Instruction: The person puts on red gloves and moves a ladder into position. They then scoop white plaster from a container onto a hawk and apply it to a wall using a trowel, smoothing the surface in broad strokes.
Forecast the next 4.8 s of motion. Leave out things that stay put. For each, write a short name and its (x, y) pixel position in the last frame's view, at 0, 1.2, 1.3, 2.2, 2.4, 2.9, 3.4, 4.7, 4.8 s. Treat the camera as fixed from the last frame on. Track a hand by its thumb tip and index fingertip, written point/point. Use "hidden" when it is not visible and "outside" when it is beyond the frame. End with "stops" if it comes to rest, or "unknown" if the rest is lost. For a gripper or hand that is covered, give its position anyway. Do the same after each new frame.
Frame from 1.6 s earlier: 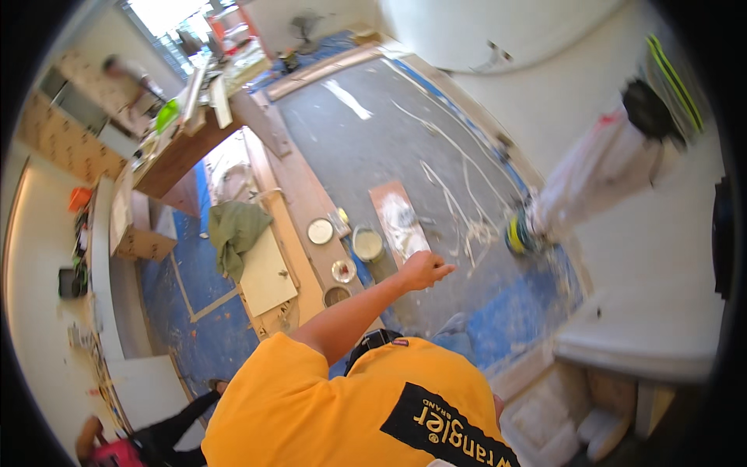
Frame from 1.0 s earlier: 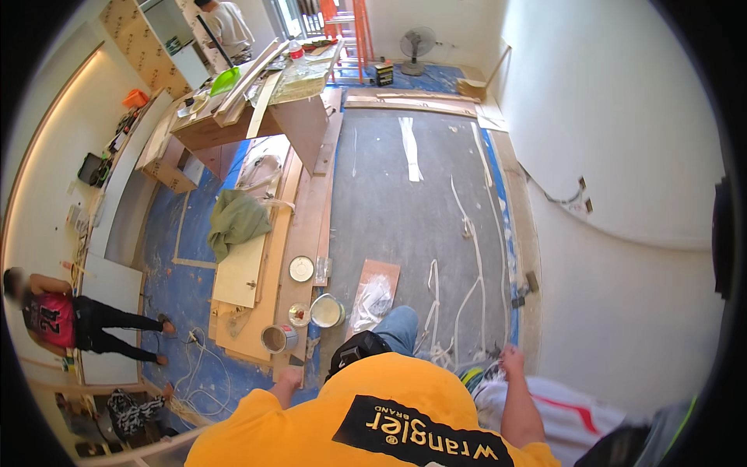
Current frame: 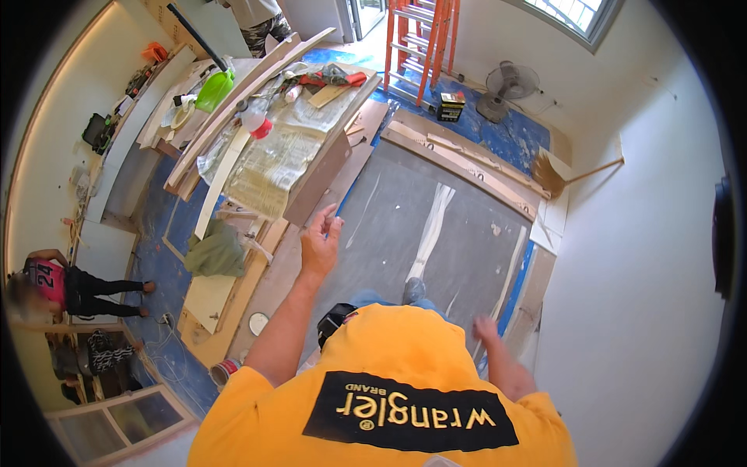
left hand: (339, 221)/(335, 209) (303, 41)/(302, 45) (305, 44)/(302, 48) (333, 135)/(343, 143) (317, 172)/(341, 171) (309, 211)/(308, 206) (293, 154)/(283, 156) (273, 153)/(246, 131) (274, 149)/(247, 130)
right hand: (473, 320)/(473, 325) (347, 34)/(343, 39) (345, 37)/(341, 43) (338, 114)/(336, 115) (349, 145)/(350, 141) (354, 167)/(349, 164) (362, 137)/(358, 139) (347, 145)/(336, 153) (348, 149)/(338, 158)

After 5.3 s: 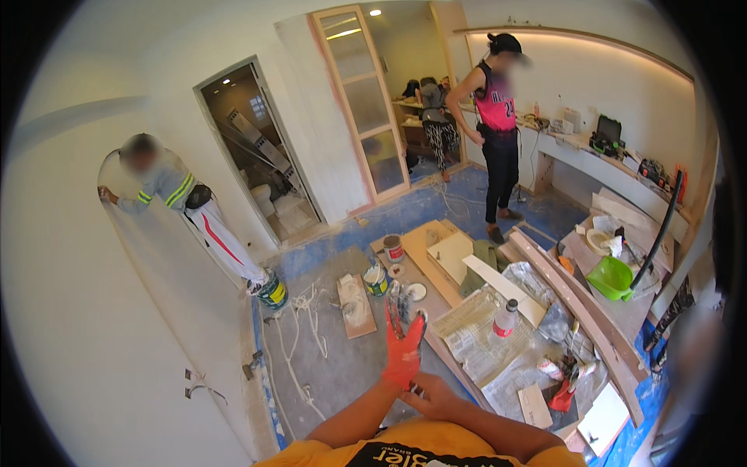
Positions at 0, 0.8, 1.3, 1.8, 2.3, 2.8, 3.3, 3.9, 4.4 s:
left hand: (413, 319)/(397, 297) (481, 365)/(488, 361) (533, 400)/(535, 391) (469, 371)/(471, 373) (338, 339)/(346, 341) (307, 316)/(305, 322) (313, 282)/(313, 286) (324, 272)/(326, 281) (322, 279)/(327, 283)
right hand: (405, 394)/(401, 384) (558, 408)/(561, 400) (572, 394)/(572, 389) (496, 380)/(493, 381) (357, 355)/(356, 352) (301, 316)/(300, 317) (310, 281)/(308, 280) (335, 240)/(334, 240) (352, 246)/(344, 251)

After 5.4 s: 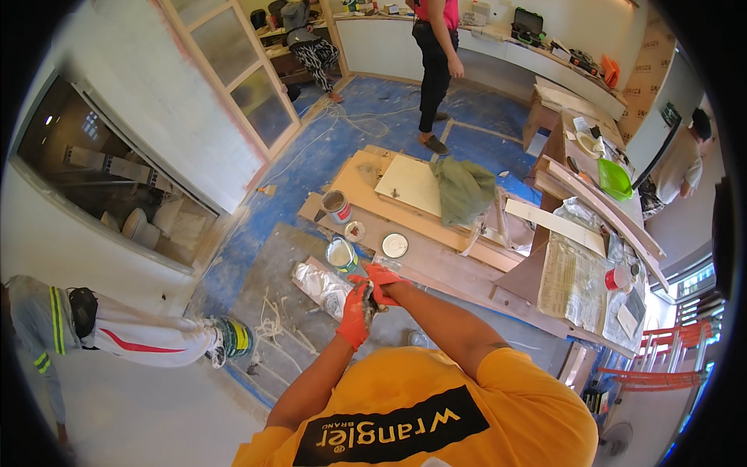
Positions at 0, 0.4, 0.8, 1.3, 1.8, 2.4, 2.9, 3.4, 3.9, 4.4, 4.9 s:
orange folding ladder: (654, 356) (654, 356) (654, 356) (654, 356) (654, 356) (654, 356) (654, 356) (654, 356) (656, 336) (647, 323) (625, 333)
left hand: (371, 287)/(378, 285) (408, 274)/(403, 275) (346, 333)/(347, 334) (328, 317)/(327, 322) (389, 318)/(385, 322) (560, 359)/(552, 363) (657, 370)/(652, 376) (668, 356)/(664, 358) (676, 365)/(673, 365) (659, 349)/(659, 351) (658, 356)/(651, 355)
right hand: (355, 290)/(364, 262) (380, 287)/(375, 264) (421, 323)/(433, 321) (458, 381)/(460, 386) (452, 461)/(441, 462) outside outside unknown

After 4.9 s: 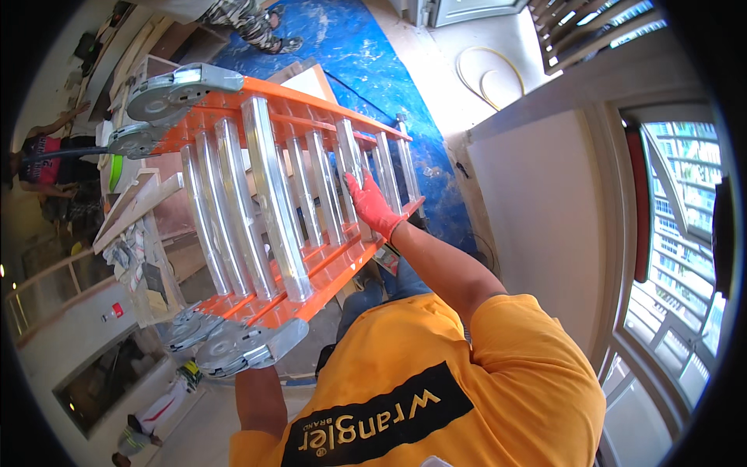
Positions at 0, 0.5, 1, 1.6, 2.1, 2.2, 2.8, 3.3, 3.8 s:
orange folding ladder: (274, 204) (315, 188) (329, 78) (228, 118) (271, 265) (275, 294) (289, 389) (293, 420) (251, 409)
left hand: (232, 279)/(245, 265) (238, 253)/(248, 239) (215, 276)/(221, 242) (216, 447)/(175, 410) (213, 453)/(194, 439) (217, 452)/(203, 430) outside/(252, 464) outside (211, 459)/(215, 450)
right hand: (348, 179)/(364, 169) (353, 147)/(355, 153) (365, 130)/(355, 134) (320, 183)/(306, 183) (256, 310)/(249, 314) (256, 322)/(254, 327) (261, 374)/(268, 377) (257, 391)/(265, 390) (214, 376)/(220, 372)

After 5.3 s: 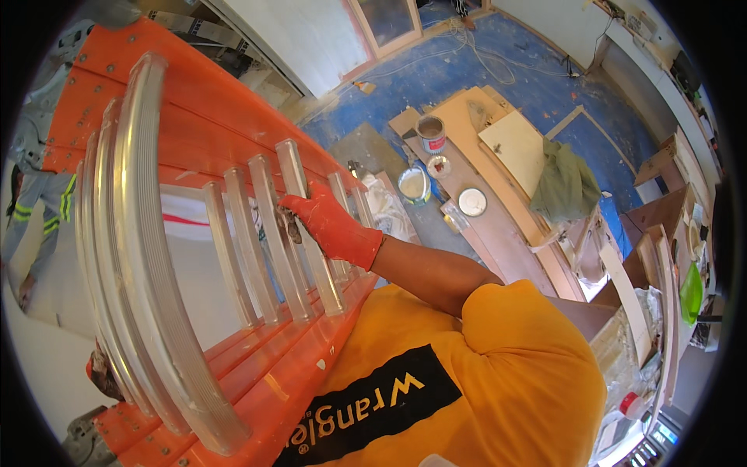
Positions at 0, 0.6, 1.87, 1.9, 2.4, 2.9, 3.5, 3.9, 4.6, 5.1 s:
orange folding ladder: (198, 251) (158, 141) (242, 11) (243, 9) outside outside outside (285, 1) outside outside
left hand: (214, 299)/(216, 277) (175, 157)/(183, 148) (195, 22)/(196, 29) (195, 22)/(196, 28) outside/(233, 5) outside (278, 10)/(282, 17) (270, 39)/(270, 44) (298, 26)/(298, 31) (305, 18)/(305, 24)
right hand: (281, 200)/(287, 197) (207, 103)/(215, 100) outside/(287, 5) outside/(287, 3) outside outside outside outside outside outside

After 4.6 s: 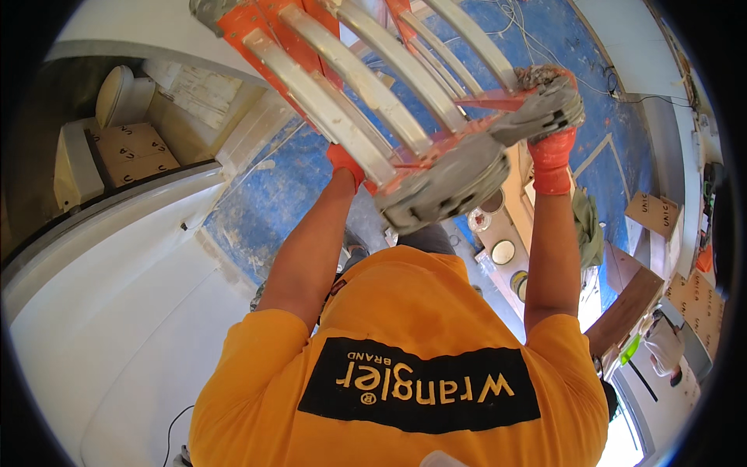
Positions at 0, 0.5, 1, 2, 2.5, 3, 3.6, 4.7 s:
orange folding ladder: (391, 99) (376, 90) (361, 92) (309, 120) (325, 109) (321, 122) (333, 125) (335, 124)
left hand: (356, 126)/(358, 135) (371, 122)/(373, 131) (374, 126)/(377, 135) (340, 183)/(348, 189) (322, 136)/(332, 141) (376, 143)/(356, 136) (372, 150)/(351, 152) (375, 138)/(357, 139)
right hand: (544, 104)/(545, 70) (581, 108)/(536, 64) (566, 66)/(548, 61) (373, 156)/(365, 150) (491, 86)/(488, 80) (422, 87)/(427, 90) (437, 76)/(443, 73) (440, 66)/(446, 67)

